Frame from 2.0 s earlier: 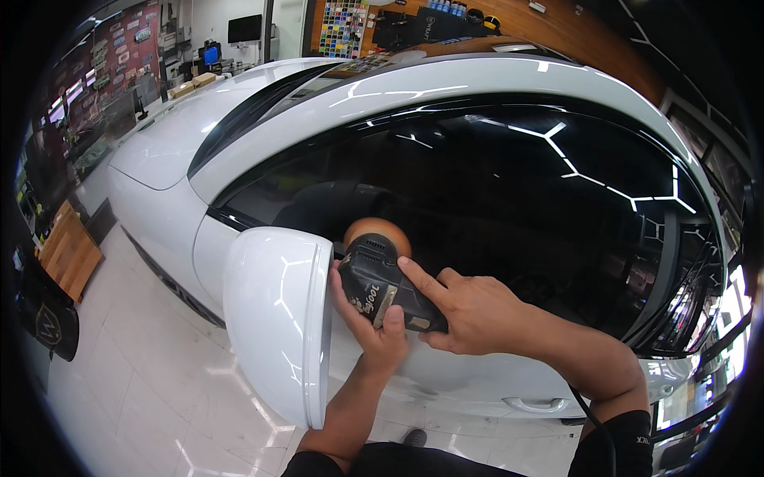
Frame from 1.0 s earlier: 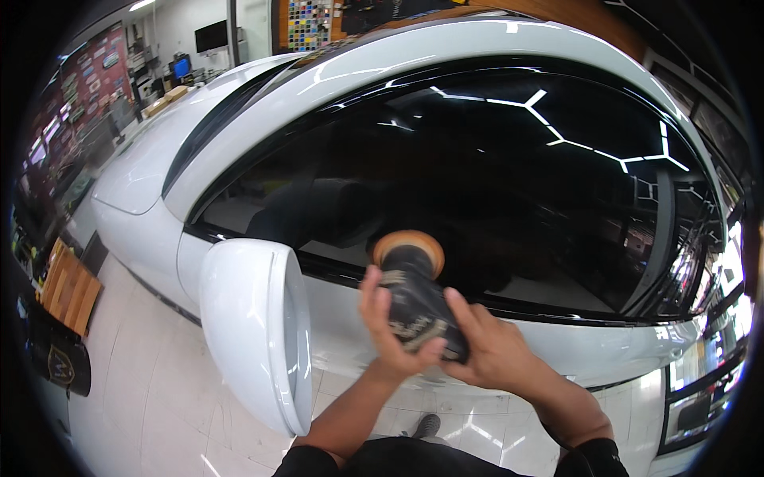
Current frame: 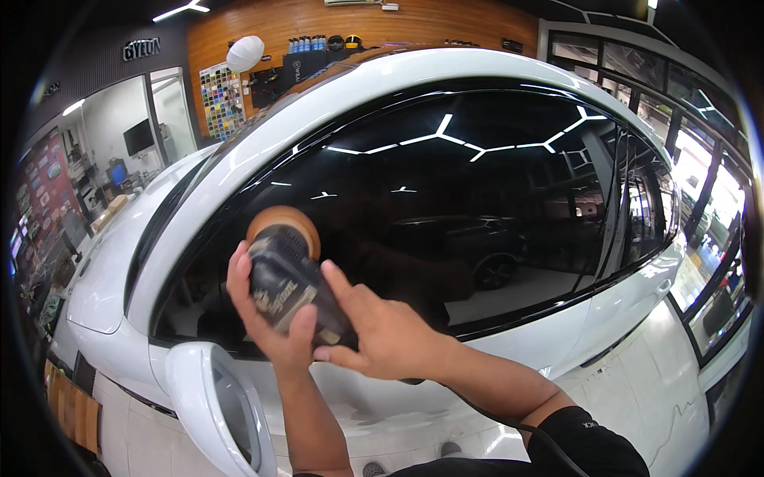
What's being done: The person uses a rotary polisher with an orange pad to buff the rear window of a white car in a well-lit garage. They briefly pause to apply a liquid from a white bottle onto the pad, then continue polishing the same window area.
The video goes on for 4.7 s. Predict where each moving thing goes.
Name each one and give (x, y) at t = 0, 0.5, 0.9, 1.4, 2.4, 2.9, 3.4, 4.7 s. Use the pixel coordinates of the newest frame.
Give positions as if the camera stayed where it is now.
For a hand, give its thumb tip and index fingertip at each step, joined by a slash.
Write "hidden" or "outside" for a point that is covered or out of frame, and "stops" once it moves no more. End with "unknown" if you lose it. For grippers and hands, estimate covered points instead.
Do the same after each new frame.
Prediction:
black rotary polisher with orange pad: (296, 286) (547, 216) (335, 266) (491, 226) (548, 189) (435, 224) (403, 236) (397, 222)
left hand: (313, 310)/(243, 255) (573, 198)/(563, 131) (320, 238)/(253, 185) (503, 195)/(468, 117) (561, 154)/(532, 87) (445, 181)/(386, 113) (391, 198)/(329, 133) (402, 203)/(322, 134)
right hand: (327, 354)/(336, 261) (565, 218)/(550, 189) (337, 290)/(350, 210) (488, 318)/(500, 234) (556, 258)/(552, 195) (462, 306)/(459, 220) (435, 326)/(437, 232) (441, 331)/(441, 237)

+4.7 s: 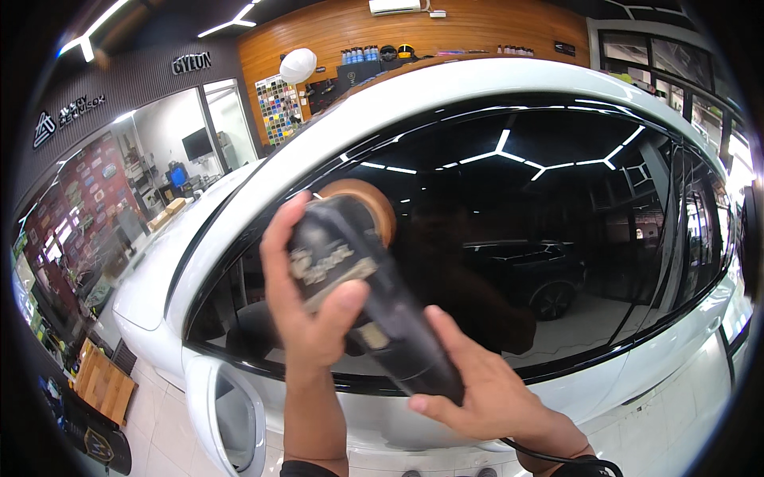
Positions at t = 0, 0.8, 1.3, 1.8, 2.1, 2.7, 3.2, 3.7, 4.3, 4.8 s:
black rotary polisher with orange pad: (368, 296) (345, 309) (515, 276) (320, 324) (526, 269) (310, 326) (323, 338) (301, 342) (286, 349) (267, 345)
left hand: (357, 287)/(291, 202) (335, 293)/(281, 216) (532, 235)/(481, 134) (297, 310)/(250, 245) (548, 219)/(498, 124) (287, 320)/(241, 258) (303, 319)/(248, 260) (286, 339)/(233, 291) (270, 355)/(226, 316) (245, 337)/(210, 302)
right hand: (411, 404)/(434, 303) (399, 403)/(417, 307) (514, 371)/(543, 277) (381, 402)/(391, 310) (531, 359)/(554, 266) (369, 403)/(375, 317) (360, 410)/(381, 324) (357, 412)/(361, 332) (351, 418)/(338, 343) (330, 405)/(317, 326)

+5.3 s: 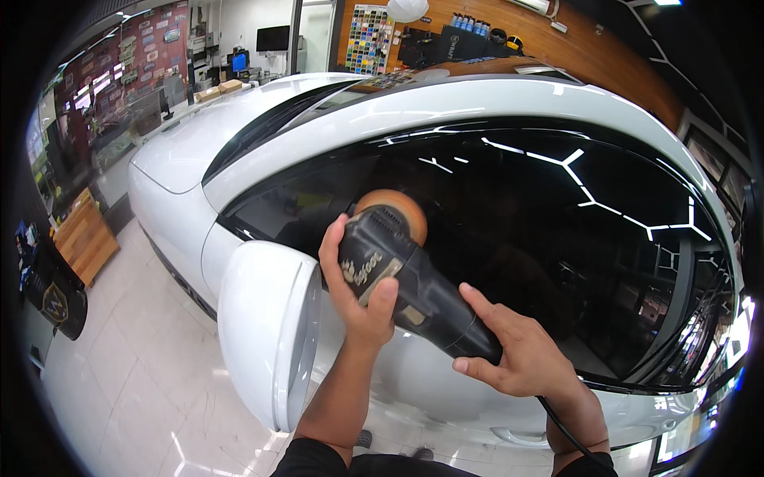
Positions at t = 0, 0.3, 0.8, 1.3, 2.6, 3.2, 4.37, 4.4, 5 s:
black rotary polisher with orange pad: (412, 286) (399, 307) (392, 312) (396, 304) (393, 323) (422, 330) (522, 370) (517, 367) (496, 352)
left hand: (391, 280)/(337, 219) (379, 317)/(323, 265) (371, 332)/(319, 289) (380, 317)/(323, 274) (271, 409)/(247, 371) (425, 368)/(371, 319) (539, 395)/(515, 353) (528, 391)/(501, 347) (508, 365)/(478, 309)
right hand: (457, 365)/(468, 282) (454, 376)/(454, 301) (457, 373)/(445, 306) (467, 370)/(454, 292) (434, 365)/(405, 296) (455, 386)/(443, 306) (538, 434)/(552, 366) (530, 430)/(543, 362) (517, 422)/(533, 369)

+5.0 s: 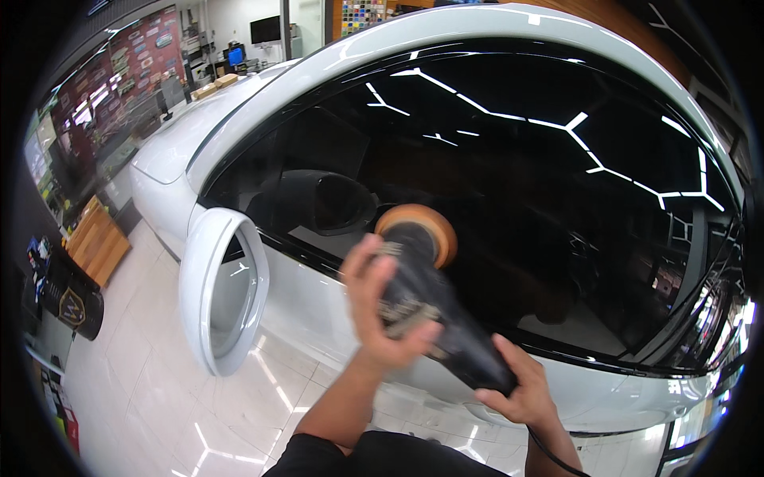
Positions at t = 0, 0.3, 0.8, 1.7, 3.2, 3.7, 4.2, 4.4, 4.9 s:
black rotary polisher with orange pad: (432, 310) (485, 306) (378, 278) (399, 263) (704, 282) (722, 283) (685, 332) (717, 292) (709, 304)
left hand: (436, 325)/(385, 254) (505, 339)/(480, 269) (327, 257)/(290, 192) (375, 260)/(335, 172) (731, 254)/(735, 198) unknown
right hand: (474, 398)/(493, 336) (502, 405)/(527, 346) (463, 370)/(455, 313) (430, 363)/(447, 297) (683, 339)/(680, 298) (708, 329)/(697, 293) (661, 381)/(662, 342) (701, 337)/(693, 301) (694, 348)/(689, 310)

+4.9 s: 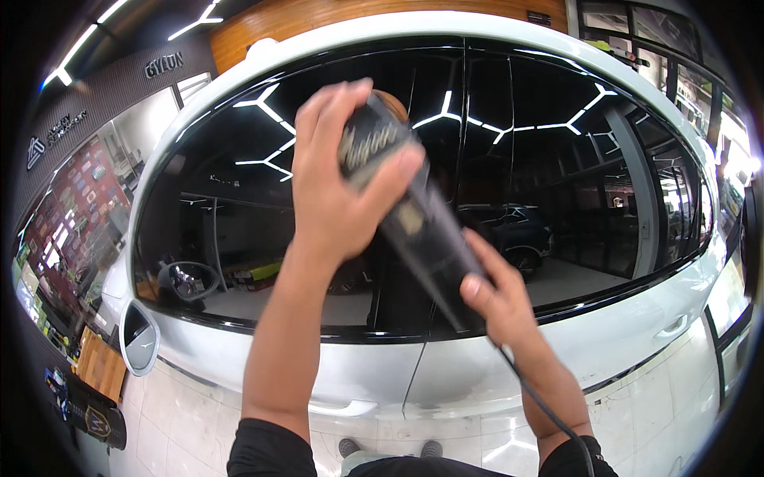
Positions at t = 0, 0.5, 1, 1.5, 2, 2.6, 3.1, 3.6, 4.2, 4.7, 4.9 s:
black rotary polisher with orange pad: (412, 215) (395, 318) (387, 342) (300, 344) (376, 293) (186, 283) (246, 293) (110, 383) (133, 455) (105, 431) (116, 435)
left hand: (410, 165)/(367, 96) (406, 339)/(335, 298) (398, 371)/(332, 339) (272, 366)/(242, 332) (389, 312)/(345, 246) (180, 282)/(157, 248) (236, 290)/(206, 242) (115, 404)/(99, 386) (130, 455)/(135, 453) (119, 440)/(122, 438) (112, 437)/(113, 435)
right hand: (462, 285)/(460, 234) (475, 366)/(469, 312) (472, 382)/(460, 331) (369, 382)/(363, 334) (397, 355)/(425, 289) (197, 311)/(213, 260) (261, 309)/(289, 271) (141, 414)/(117, 373) (135, 459)/(133, 448) (93, 414)/(95, 418) (65, 365)/(69, 373)

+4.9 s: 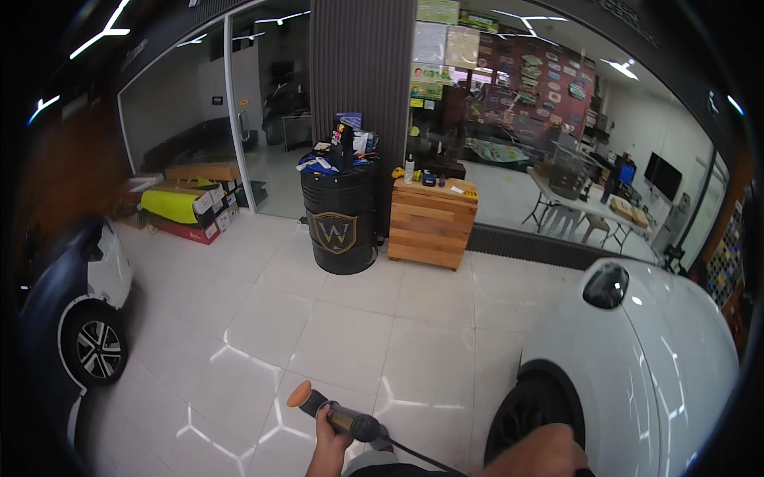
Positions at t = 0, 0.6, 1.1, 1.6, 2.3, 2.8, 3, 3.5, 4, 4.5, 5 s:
black rotary polisher with orange pad: (338, 416) (390, 288) (355, 265) (376, 240) (359, 225) (359, 222) (357, 221) (355, 219) (354, 233) (373, 227) (375, 226)
white squeeze bottle: (409, 168) (409, 168) (409, 168) (382, 157) (329, 137) (324, 139) (319, 143) (303, 148) (327, 154) (406, 187) hidden
left hand: (327, 405)/(335, 404) (381, 276)/(387, 280) (344, 259)/(348, 265) (368, 234)/(370, 239) (351, 221)/(351, 228) (352, 214)/(344, 227) (351, 212)/(343, 226) (351, 209)/(340, 225) (348, 228)/(349, 234) (369, 223)/(373, 228) (365, 221)/(368, 227)
right hand: outside (480, 215)/(470, 222) (413, 203)/(408, 198) (369, 211)/(358, 209) (343, 145)/(325, 144) (327, 154)/(311, 154) (323, 155)/(308, 157) (307, 156)/(292, 155) (323, 166)/(312, 170) (412, 187)/(409, 186) (375, 234)/(368, 237)

